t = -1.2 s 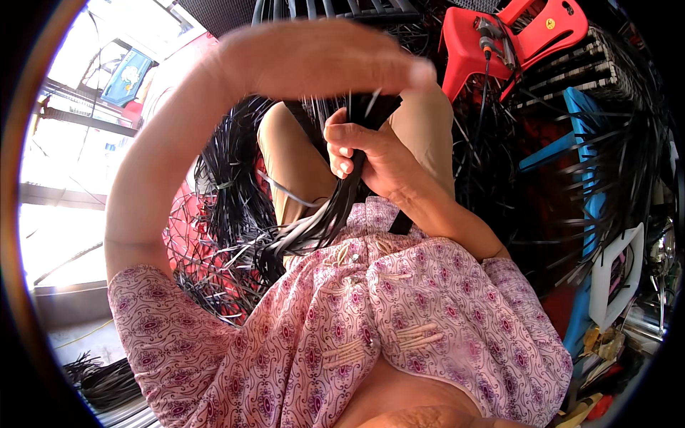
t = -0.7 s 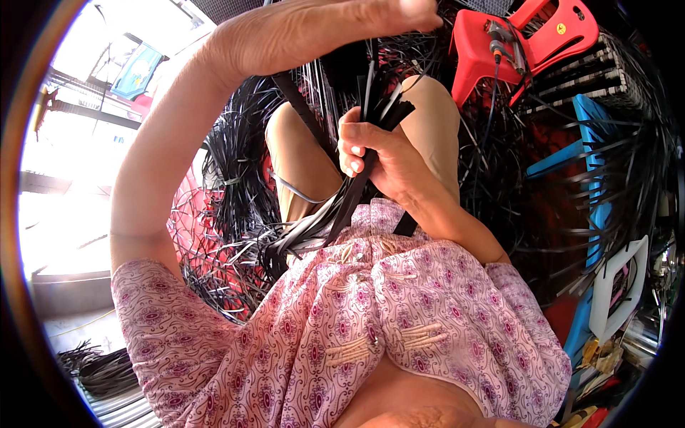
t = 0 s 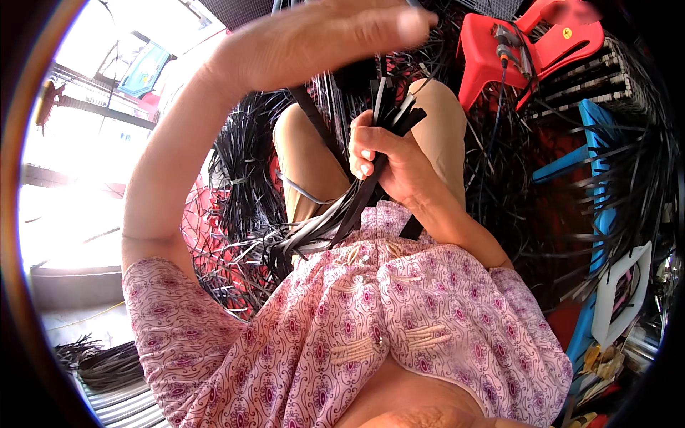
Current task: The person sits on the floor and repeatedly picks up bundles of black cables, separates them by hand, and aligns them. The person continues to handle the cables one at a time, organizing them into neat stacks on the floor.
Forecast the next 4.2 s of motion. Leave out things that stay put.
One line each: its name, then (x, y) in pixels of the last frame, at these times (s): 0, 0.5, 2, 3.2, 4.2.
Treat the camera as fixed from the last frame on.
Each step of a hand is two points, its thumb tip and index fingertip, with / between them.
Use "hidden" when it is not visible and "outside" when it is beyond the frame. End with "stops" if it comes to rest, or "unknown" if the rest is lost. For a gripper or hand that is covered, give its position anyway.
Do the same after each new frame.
bundle of flat black cable strips: (355, 201) (342, 198) (352, 202) (352, 186) (320, 180)
left hand: (409, 51)/(414, 33) (438, 137)/(436, 115) (379, 176)/(426, 57) (363, 146)/(398, 27) (364, 137)/(359, 78)
right hand: (358, 130)/(362, 130) (360, 130)/(362, 143) (361, 125)/(357, 126) (348, 101)/(345, 104) (381, 5)/(337, 34)

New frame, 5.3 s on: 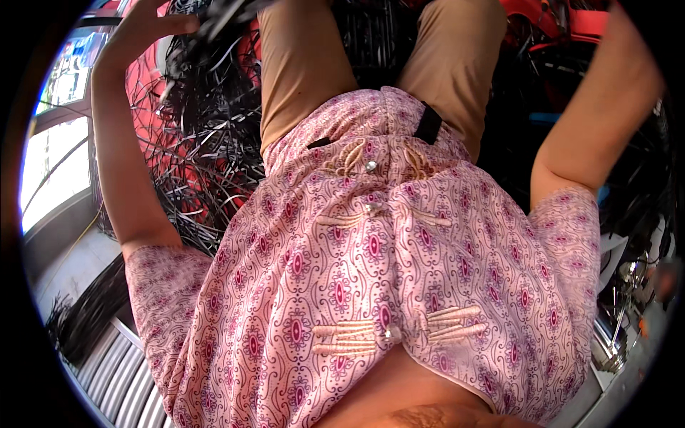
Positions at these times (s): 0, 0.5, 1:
bundle of flat black cable strips: (227, 15) outside (513, 47)
left hand: (196, 22)/outside (441, 3)/outside (504, 48)/(490, 59)

